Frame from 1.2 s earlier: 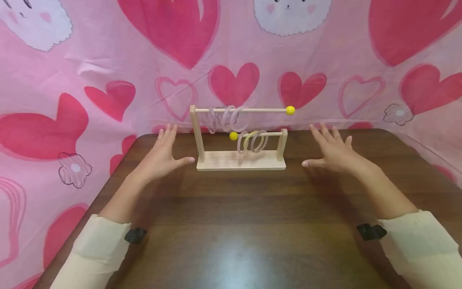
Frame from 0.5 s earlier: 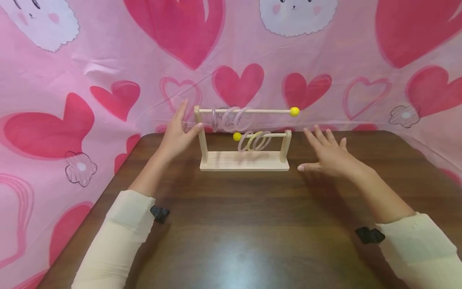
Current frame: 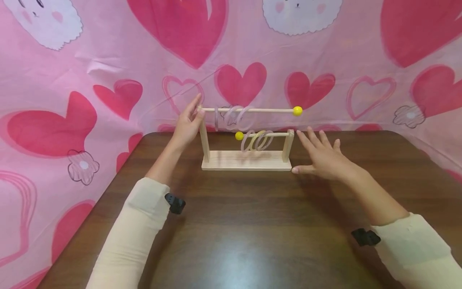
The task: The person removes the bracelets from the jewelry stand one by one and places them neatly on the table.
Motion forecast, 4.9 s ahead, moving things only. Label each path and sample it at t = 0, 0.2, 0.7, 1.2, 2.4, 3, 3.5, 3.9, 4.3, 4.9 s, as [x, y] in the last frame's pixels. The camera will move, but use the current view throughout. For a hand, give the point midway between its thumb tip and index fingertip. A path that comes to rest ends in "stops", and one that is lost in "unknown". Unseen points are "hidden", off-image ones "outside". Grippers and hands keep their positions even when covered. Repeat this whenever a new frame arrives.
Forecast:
pale pink translucent bangle: [245, 119] [245, 119] [245, 119] [245, 119] [246, 117] [248, 118] [249, 118] [253, 114] [258, 112] [270, 109]
right hand: [296, 149] [293, 150] [283, 144] [265, 128] [239, 118] [249, 118] [255, 117] [260, 113] [266, 111] [278, 107]

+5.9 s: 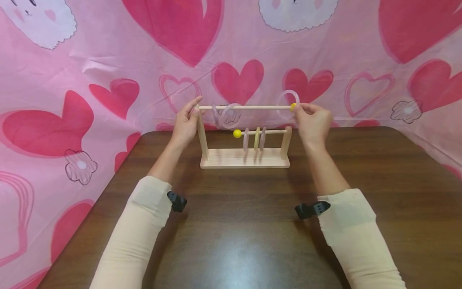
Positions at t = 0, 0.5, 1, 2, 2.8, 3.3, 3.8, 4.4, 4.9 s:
pale pink translucent bangle: [289, 104] [295, 106] [294, 116] [266, 131] [229, 152] [221, 167] [218, 182] [223, 191] [224, 191]
right hand: [298, 103] [305, 107] [308, 115] [278, 130] [241, 148] [232, 162] [228, 174] [231, 184] [232, 183]

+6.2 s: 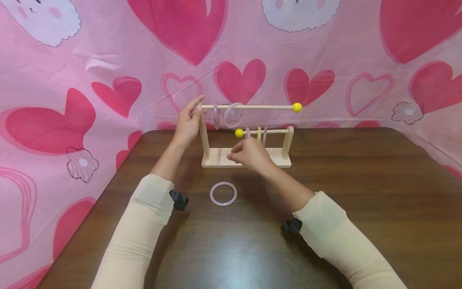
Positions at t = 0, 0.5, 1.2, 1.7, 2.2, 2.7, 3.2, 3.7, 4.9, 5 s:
pale pink translucent bangle: [232, 115] [232, 115] [234, 114] [237, 114] [242, 112] [247, 109] [255, 108] [266, 106] [293, 101] [296, 100]
right hand: [229, 155] [228, 128] [230, 126] [237, 122] [242, 119] [245, 116] [255, 113] [265, 111] [287, 105] [291, 104]

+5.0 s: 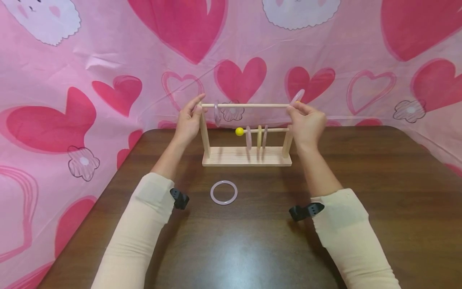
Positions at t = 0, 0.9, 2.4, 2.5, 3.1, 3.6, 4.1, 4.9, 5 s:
pale pink translucent bangle: [297, 99] [312, 99] [301, 110] [297, 114] [280, 132] [274, 145] [268, 157] [260, 177] [259, 180]
right hand: [291, 103] [311, 100] [314, 107] [311, 110] [293, 128] [285, 141] [278, 152] [270, 169] [269, 173]

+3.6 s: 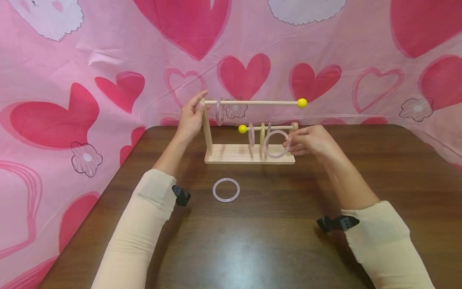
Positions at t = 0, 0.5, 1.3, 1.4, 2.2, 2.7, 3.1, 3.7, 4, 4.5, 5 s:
pale pink translucent bangle: [277, 144] [271, 156] [263, 175] [262, 179] [259, 187] stops
right hand: [289, 139] [281, 150] [273, 168] [272, 171] [270, 178] [270, 178] [269, 179] [271, 173] [263, 161] [248, 138] [241, 117]

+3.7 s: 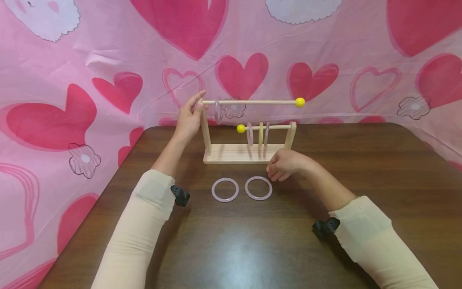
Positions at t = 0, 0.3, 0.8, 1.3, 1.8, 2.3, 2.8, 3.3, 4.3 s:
right hand: [270, 173] [262, 161] [246, 138] [239, 117] [222, 114] [216, 118] stops

